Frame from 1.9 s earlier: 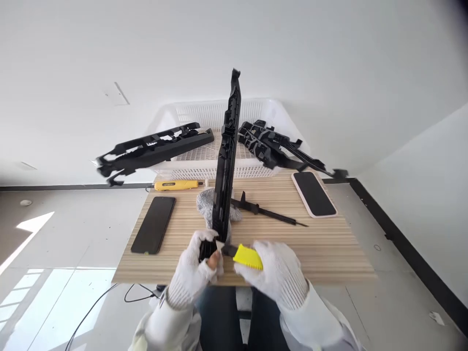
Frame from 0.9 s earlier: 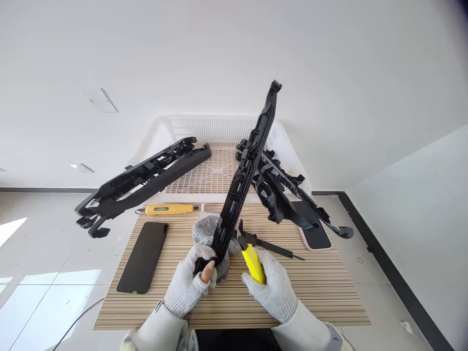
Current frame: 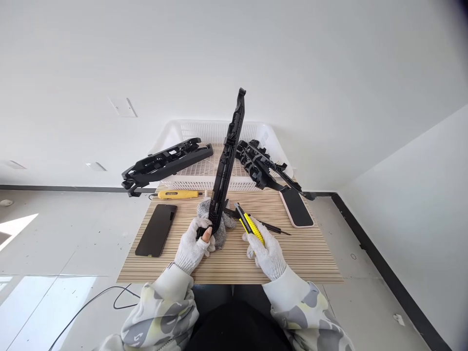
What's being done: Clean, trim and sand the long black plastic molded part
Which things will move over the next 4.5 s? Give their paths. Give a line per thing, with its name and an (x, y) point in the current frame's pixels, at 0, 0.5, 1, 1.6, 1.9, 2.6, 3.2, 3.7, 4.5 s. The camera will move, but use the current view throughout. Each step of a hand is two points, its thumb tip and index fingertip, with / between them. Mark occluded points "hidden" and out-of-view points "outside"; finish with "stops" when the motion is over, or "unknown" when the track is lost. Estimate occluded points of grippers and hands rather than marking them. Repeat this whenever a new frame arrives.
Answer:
long black plastic molded part: (225, 166) (217, 177) (221, 148) (235, 148) (231, 155) (214, 152) (216, 152) (218, 151) (221, 152)
yellow utility knife: (249, 225) (250, 233) (249, 229) (240, 225) (240, 230) (240, 230) (241, 229) (246, 221) (240, 229)
left hand: (212, 227)/(205, 228) (208, 236)/(203, 237) (212, 211)/(207, 213) (222, 231)/(214, 212) (219, 229)/(211, 216) (217, 227)/(209, 213) (217, 225)/(209, 213) (218, 226)/(210, 214) (220, 229)/(210, 216)
right hand: (247, 234)/(246, 219) (247, 244)/(242, 233) (249, 237)/(240, 226) (239, 229)/(235, 223) (239, 235)/(234, 229) (240, 233)/(236, 229) (241, 233)/(236, 229) (247, 227)/(242, 226) (243, 232)/(239, 230)

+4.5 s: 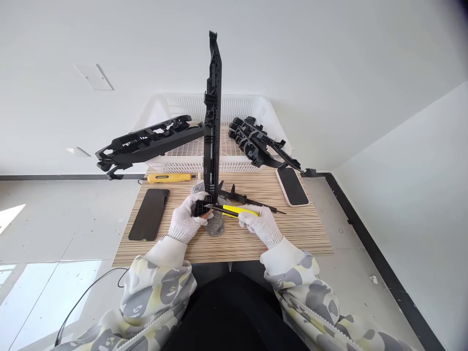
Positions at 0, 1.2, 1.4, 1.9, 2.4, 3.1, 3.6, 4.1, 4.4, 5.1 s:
long black plastic molded part: (212, 129) (217, 130) (217, 130) (218, 131) (218, 132) (220, 133) (223, 130) (221, 131) (220, 131) (205, 129)
yellow utility knife: (235, 211) (239, 206) (235, 211) (234, 214) (233, 214) (235, 211) (231, 219) (229, 219) stops
left hand: (214, 211)/(204, 199) (214, 212)/(206, 200) (214, 213)/(206, 200) (215, 214)/(207, 200) (213, 213)/(207, 200) (213, 213)/(207, 200) (210, 211)/(206, 197) (211, 210)/(207, 198) (212, 209)/(206, 198) (204, 210)/(203, 194)
right hand: (238, 213)/(234, 212) (238, 212)/(232, 210) (236, 215)/(231, 213) (235, 216)/(229, 214) (235, 217)/(229, 213) (235, 217)/(229, 212) (227, 224)/(227, 211) (229, 224)/(235, 221) (228, 224)/(237, 223) (222, 228)/(231, 223)

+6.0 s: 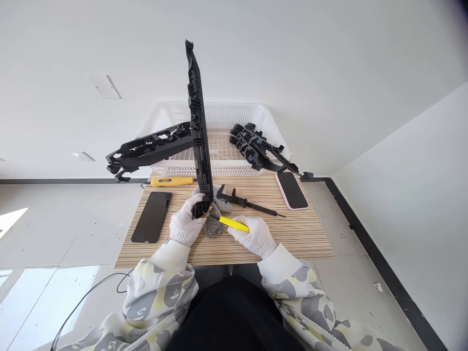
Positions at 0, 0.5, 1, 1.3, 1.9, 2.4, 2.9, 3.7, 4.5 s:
long black plastic molded part: (199, 135) (202, 137) (206, 137) (207, 139) (207, 139) (208, 138) (208, 140) (208, 141) (210, 137)
yellow utility knife: (230, 223) (236, 213) (228, 224) (231, 223) (229, 226) (233, 218) stops
left hand: (206, 210)/(202, 197) (209, 212)/(205, 198) (209, 211)/(206, 199) (209, 214)/(206, 200) (211, 214)/(207, 201) (212, 213)/(208, 201) stops

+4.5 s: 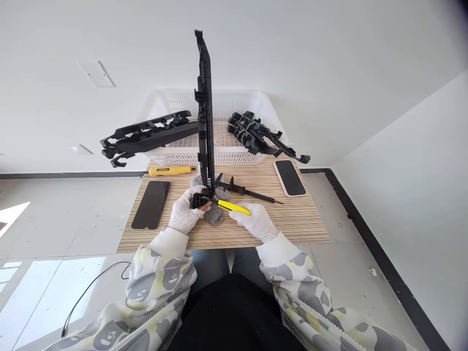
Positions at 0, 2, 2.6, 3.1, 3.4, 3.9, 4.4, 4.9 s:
long black plastic molded part: (205, 124) (212, 185) (204, 184) (199, 182) stops
yellow utility knife: (231, 207) (232, 200) (238, 198) (232, 221) (230, 218) (234, 211) (232, 217) (231, 214)
left hand: (212, 201)/(203, 193) (216, 219)/(213, 195) (213, 213)/(208, 196) (196, 196)/(203, 191) (197, 195)/(201, 190) (196, 194)/(201, 187) (197, 194)/(201, 189) (194, 190)/(201, 192)
right hand: (227, 212)/(229, 210) (229, 208)/(230, 209) (234, 205)/(232, 204) (230, 224)/(230, 217) (232, 218)/(231, 216) (233, 214)/(233, 216) (231, 218)/(231, 217) (229, 221)/(229, 213)

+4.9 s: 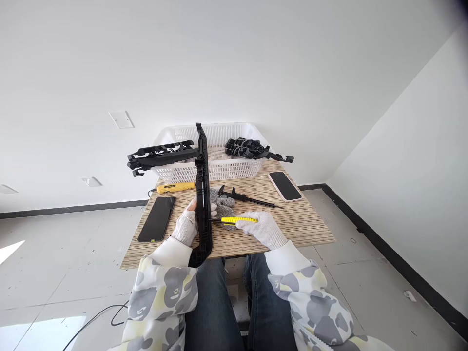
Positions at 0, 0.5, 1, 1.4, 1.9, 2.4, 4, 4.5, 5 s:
yellow utility knife: (235, 220) (236, 217) (236, 217) (235, 222) (235, 221) (237, 217) (235, 221) (236, 211) (234, 212)
right hand: (233, 226)/(233, 222) (234, 222)/(233, 220) (235, 221)/(235, 220) (234, 226)/(233, 222) (233, 225)/(233, 222) (236, 220)/(235, 222) (235, 223)/(235, 223) (235, 213)/(235, 218) (235, 213)/(236, 217)

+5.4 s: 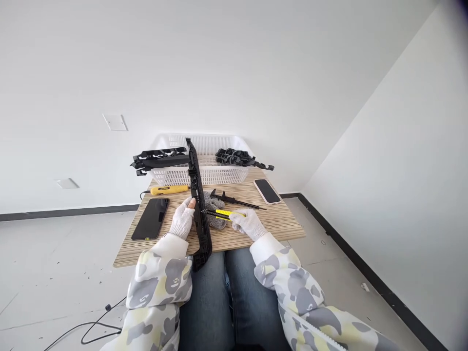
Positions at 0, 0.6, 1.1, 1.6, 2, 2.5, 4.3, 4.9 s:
long black plastic molded part: (197, 199) (200, 201) (205, 202) (205, 202) (206, 202) (204, 211) hidden (207, 237)
yellow utility knife: (227, 214) (232, 211) (230, 219) (229, 221) (234, 213) (233, 216) (234, 222) (234, 226)
left hand: (198, 197)/(199, 201) (200, 199)/(204, 198) (204, 201)/(207, 204) (205, 201)/(208, 202) (206, 202)/(208, 204) (214, 211)/(210, 204) unknown
right hand: (228, 215)/(229, 220) (233, 211)/(235, 220) (231, 220)/(231, 225) (231, 221)/(230, 224) (234, 214)/(232, 219) (234, 215)/(233, 219) (240, 215)/(239, 228) (239, 215)/(242, 228)

